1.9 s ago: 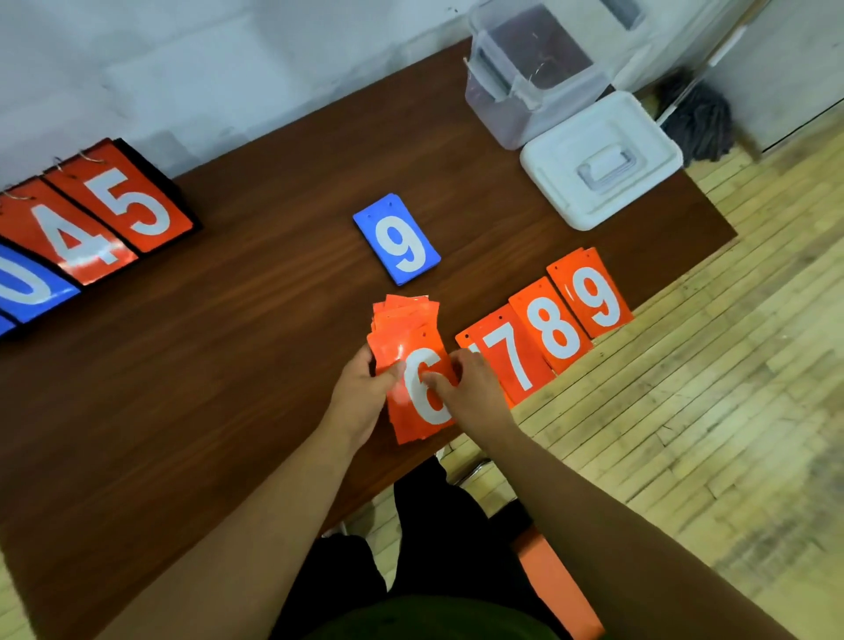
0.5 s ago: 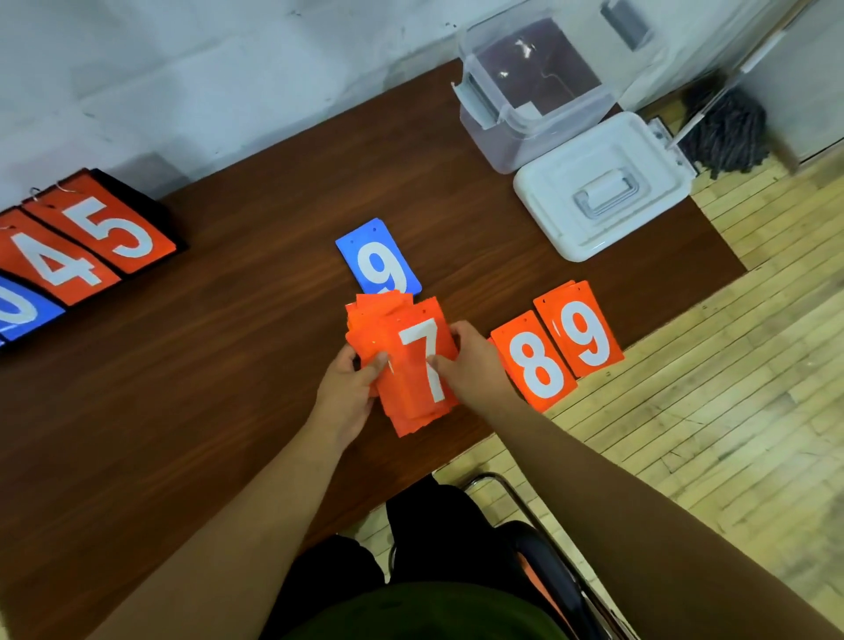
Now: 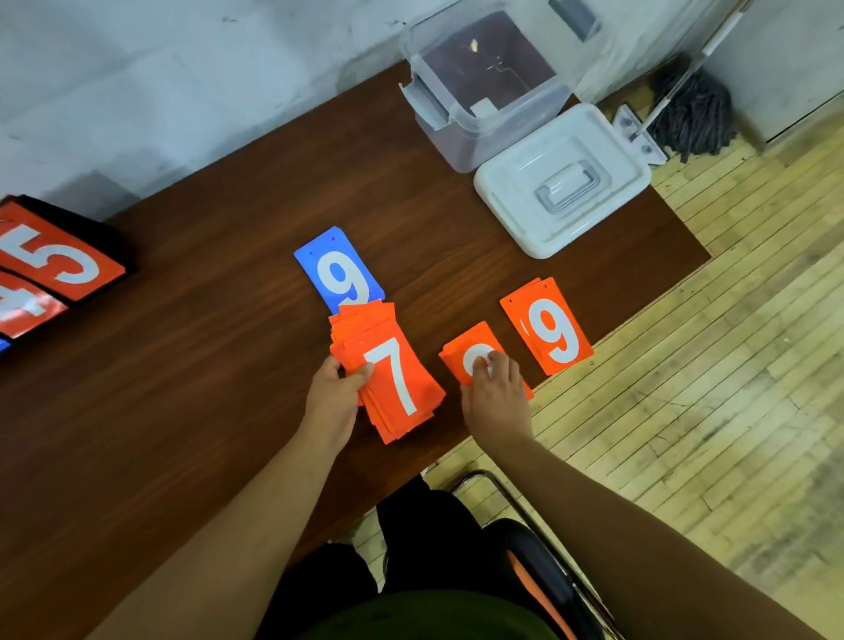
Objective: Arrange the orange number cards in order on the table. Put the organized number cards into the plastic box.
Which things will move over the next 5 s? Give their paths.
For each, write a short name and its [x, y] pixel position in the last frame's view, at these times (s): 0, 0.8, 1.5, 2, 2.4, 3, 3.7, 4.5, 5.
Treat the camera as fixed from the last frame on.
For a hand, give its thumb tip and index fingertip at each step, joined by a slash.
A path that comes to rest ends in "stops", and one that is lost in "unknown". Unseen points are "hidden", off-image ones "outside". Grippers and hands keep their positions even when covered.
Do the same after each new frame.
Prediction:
stack of orange number cards: [385, 372] [398, 351] [424, 345] [346, 347] [291, 427] [249, 418] [267, 424] [268, 353] [248, 329]
orange number 8 cards: [483, 364] [434, 348] [435, 355] [338, 346] hidden hidden hidden hidden hidden
orange number 9 cards: [547, 327] [547, 327] [516, 337] [380, 349] hidden hidden hidden hidden hidden
left hand: [372, 363]/[364, 348] [394, 341]/[387, 323] [415, 333]/[399, 315] [332, 345]/[333, 324] [247, 404]/[208, 354] [212, 423]/[202, 409] [231, 417]/[230, 416] [238, 369]/[225, 346] [213, 335]/[199, 328]
right hand: [464, 385]/[480, 362] [439, 332]/[447, 325] [502, 343]/[541, 317] [373, 332]/[392, 318] [286, 431]/[285, 402] [267, 421]/[259, 403] [285, 438]/[280, 406] [269, 361]/[293, 338] [257, 336]/[274, 310]

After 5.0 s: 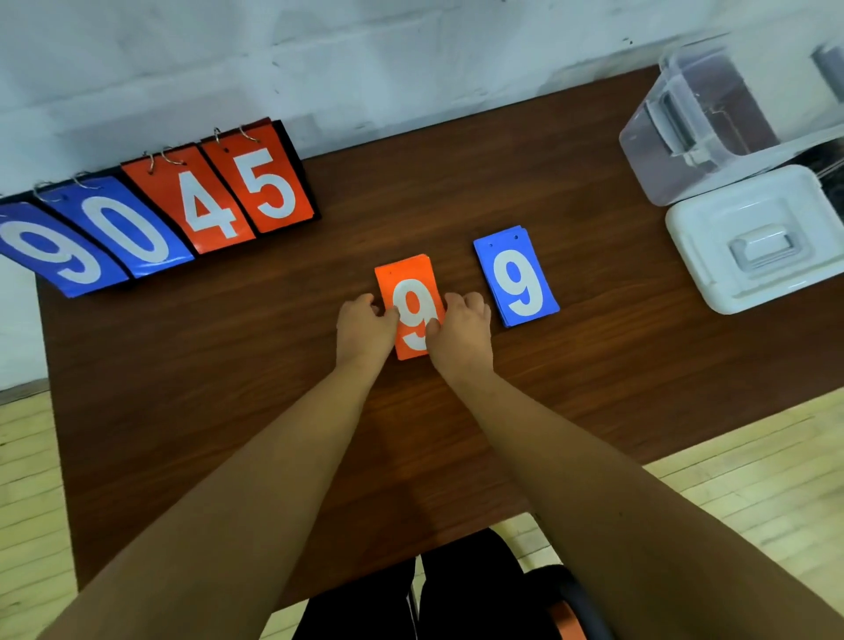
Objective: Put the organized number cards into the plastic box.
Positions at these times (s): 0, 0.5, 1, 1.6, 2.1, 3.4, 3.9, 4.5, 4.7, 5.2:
stack of orange number cards: [411, 305] [412, 302] [412, 302] [412, 302] [412, 302] [412, 302] [416, 308] [410, 317] [406, 296] [584, 322]
clear plastic box: [732, 116] [732, 116] [747, 103] [731, 88] [702, 157] [676, 363] stops
left hand: [389, 302]/[368, 291] [487, 194]/[476, 200] [736, 84]/[721, 101] [694, 87]/[692, 95] [635, 149]/[641, 156] [511, 313]/[492, 319] [392, 307]/[390, 315] [397, 326]/[393, 330] [399, 310]/[379, 312] [545, 328]/[528, 315]
right hand: [432, 315]/[449, 293] [631, 234]/[654, 213] outside outside outside [745, 205]/[725, 217] [457, 260]/[459, 265] [426, 298]/[429, 288] [436, 272]/[438, 266] [636, 294]/[628, 288]

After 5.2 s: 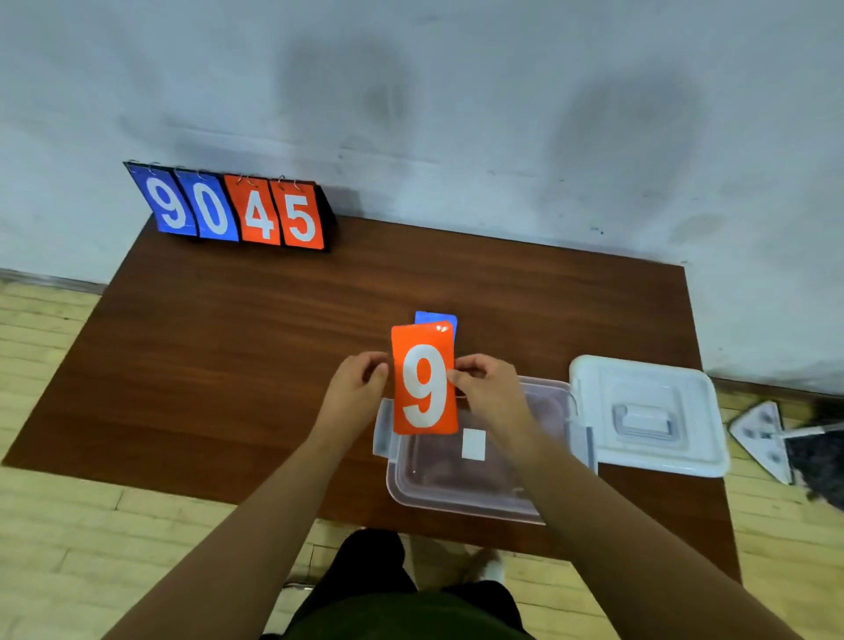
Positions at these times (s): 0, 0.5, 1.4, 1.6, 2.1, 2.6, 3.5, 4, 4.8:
stack of orange number cards: [423, 379] [437, 442] stops
stack of blue number cards: [437, 323] [437, 323] [437, 323] [434, 347] [428, 316] [490, 318] [520, 453] [511, 458] [506, 478]
left hand: [384, 362]/[387, 354] [408, 399]/[406, 381] [413, 328]/[410, 330] [417, 331]/[411, 337] [410, 317]/[406, 314] [472, 306]/[468, 298] [504, 446]/[496, 441] [502, 445]/[493, 433] [618, 383]/[591, 380]
right hand: [449, 368]/[450, 363] [453, 439]/[457, 440] [487, 316]/[486, 325] [461, 330]/[466, 340] [437, 310]/[434, 311] [506, 308]/[506, 310] [576, 413]/[579, 407] [582, 415]/[584, 405] [711, 413]/[736, 411]

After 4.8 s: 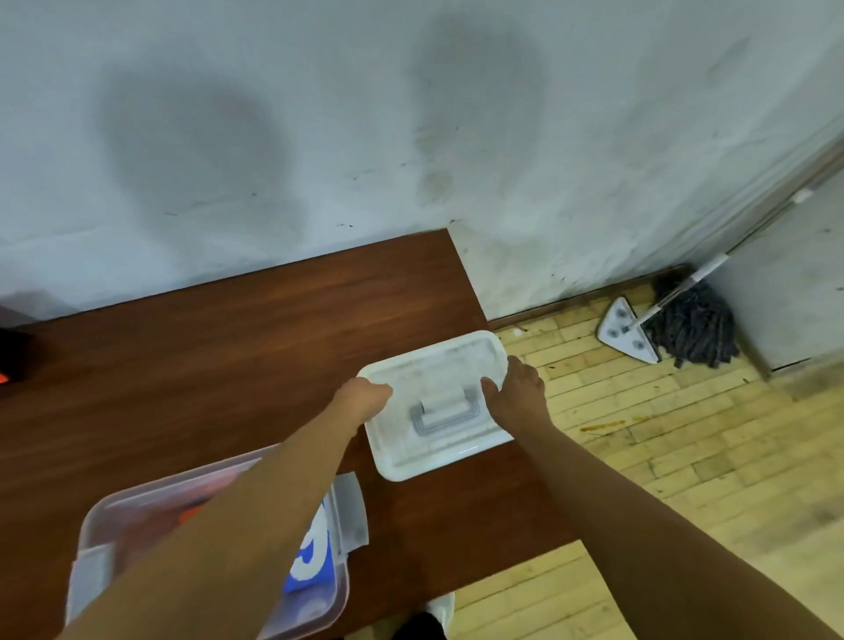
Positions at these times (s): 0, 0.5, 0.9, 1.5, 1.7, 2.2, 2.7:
white box lid with gray handle: [442, 405] [436, 367] [330, 353] [236, 514] [233, 525] [233, 509] [243, 497]
left hand: [387, 389]/[371, 394] [375, 357]/[347, 350] [220, 356]/[211, 325] [97, 550]/[101, 529] [85, 561]/[88, 535] [97, 539]/[96, 510] [118, 530]/[88, 510]
right hand: [485, 378]/[514, 361] [513, 365]/[525, 357] [430, 356]/[441, 347] [328, 485]/[342, 491] [324, 498]/[338, 503] [325, 482]/[342, 470] [322, 475]/[360, 451]

